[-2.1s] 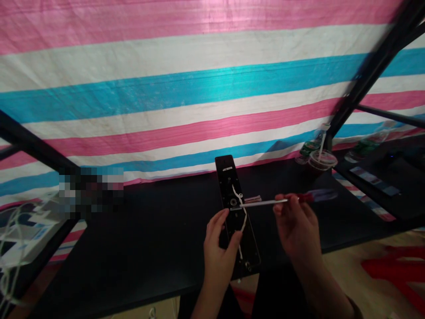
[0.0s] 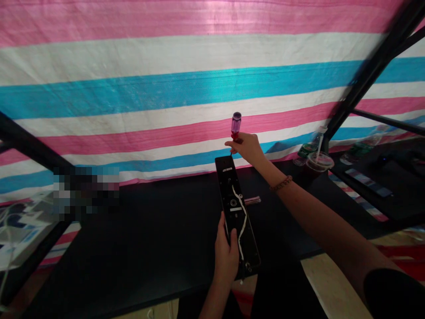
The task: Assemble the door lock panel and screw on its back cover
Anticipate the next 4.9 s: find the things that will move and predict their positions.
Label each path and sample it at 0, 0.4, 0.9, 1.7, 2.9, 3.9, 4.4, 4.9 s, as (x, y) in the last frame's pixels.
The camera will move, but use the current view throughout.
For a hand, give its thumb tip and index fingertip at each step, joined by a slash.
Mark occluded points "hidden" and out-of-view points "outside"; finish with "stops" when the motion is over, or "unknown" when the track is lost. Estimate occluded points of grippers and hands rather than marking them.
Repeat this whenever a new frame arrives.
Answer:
screwdriver with purple and red handle: (235, 135) (238, 134) (239, 136) (252, 143) (291, 244) (306, 274) (294, 244) (258, 200)
left hand: (231, 228)/(223, 213) (232, 228)/(224, 213) (232, 230)/(224, 214) (234, 230)/(225, 214) (198, 227)/(201, 225) (223, 247)/(223, 247) (222, 234)/(221, 228) (231, 216)/(225, 206)
right hand: (225, 142)/(230, 144) (226, 143)/(232, 146) (227, 145)/(233, 149) (237, 148)/(240, 152) (275, 241)/(266, 241) (275, 264)/(265, 259) (274, 239)/(266, 236) (241, 200)/(237, 203)

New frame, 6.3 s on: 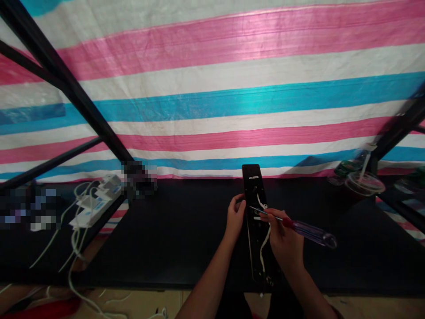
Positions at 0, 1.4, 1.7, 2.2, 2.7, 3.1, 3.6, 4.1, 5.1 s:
screwdriver with purple and red handle: (290, 223) (261, 188) (257, 184) (266, 182) (270, 184) (264, 186) (254, 184) (255, 182) (266, 188)
right hand: (269, 217)/(265, 214) (248, 195)/(250, 197) (249, 195)/(247, 194) (253, 193)/(252, 195) (255, 192)/(253, 196) (251, 195)/(250, 200) (247, 196)/(245, 195) (248, 195)/(246, 193) (251, 193)/(256, 194)

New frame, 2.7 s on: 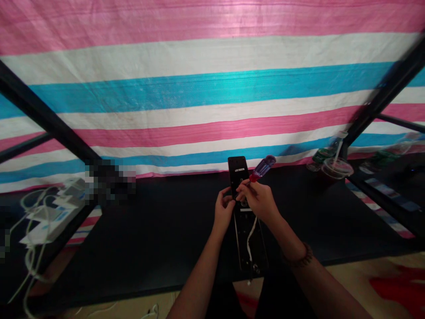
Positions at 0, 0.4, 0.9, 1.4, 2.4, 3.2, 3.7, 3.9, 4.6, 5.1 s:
screwdriver with purple and red handle: (254, 176) (249, 179) (239, 177) (240, 175) (251, 181) (320, 232) (275, 191) (263, 190) stops
right hand: (240, 186)/(238, 190) (236, 189)/(236, 194) (232, 190)/(230, 190) (233, 189)/(231, 188) (236, 187)/(241, 188) (292, 202)/(280, 205) (266, 191)/(268, 194) (260, 190)/(260, 191) stops

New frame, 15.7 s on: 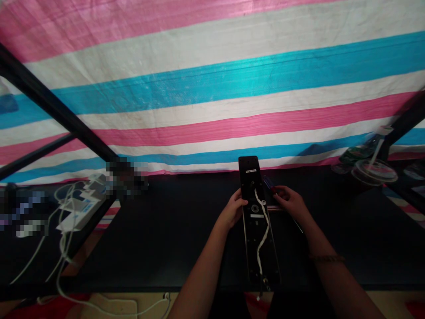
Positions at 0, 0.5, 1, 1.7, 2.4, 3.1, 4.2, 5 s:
screwdriver with purple and red handle: (275, 192) (275, 193) (275, 193) (276, 193) (295, 185) (323, 183) (272, 194) (246, 185)
right hand: (274, 196)/(274, 190) (274, 196)/(274, 190) (274, 196)/(274, 190) (274, 197)/(274, 192) (291, 184)/(291, 185) (300, 181)/(299, 182) (259, 196)/(255, 199) (243, 193)/(241, 201)

